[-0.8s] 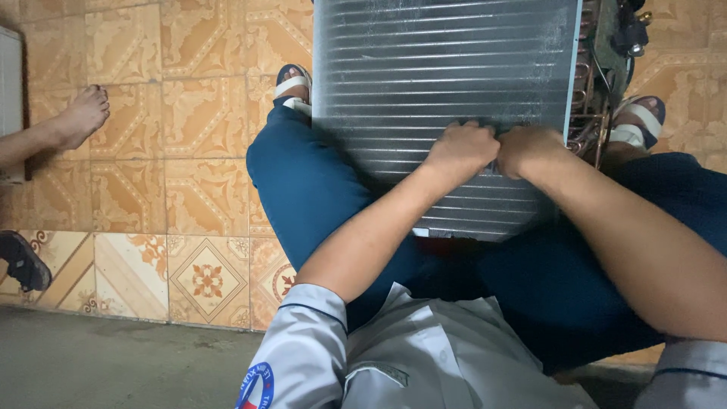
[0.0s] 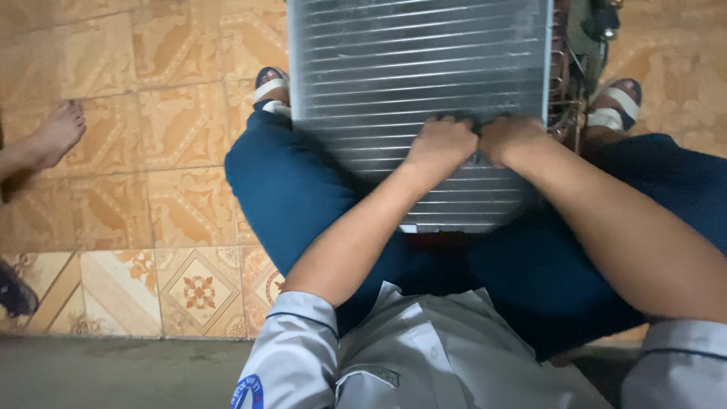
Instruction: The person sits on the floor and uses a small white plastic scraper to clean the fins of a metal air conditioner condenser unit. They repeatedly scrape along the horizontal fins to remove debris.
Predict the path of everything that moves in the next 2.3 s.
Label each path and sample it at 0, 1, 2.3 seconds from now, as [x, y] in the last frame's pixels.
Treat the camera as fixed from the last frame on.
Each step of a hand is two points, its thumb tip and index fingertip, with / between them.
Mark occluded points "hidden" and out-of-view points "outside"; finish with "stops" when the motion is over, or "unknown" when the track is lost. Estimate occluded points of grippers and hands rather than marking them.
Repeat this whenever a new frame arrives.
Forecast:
small dark grey cleaning tool: [477, 136] [475, 123] [470, 114]
left hand: [460, 145]/[457, 145] [443, 133]/[444, 132] [431, 131]/[438, 110]
right hand: [495, 143]/[500, 126] [517, 125]/[522, 119] [520, 136]/[516, 122]

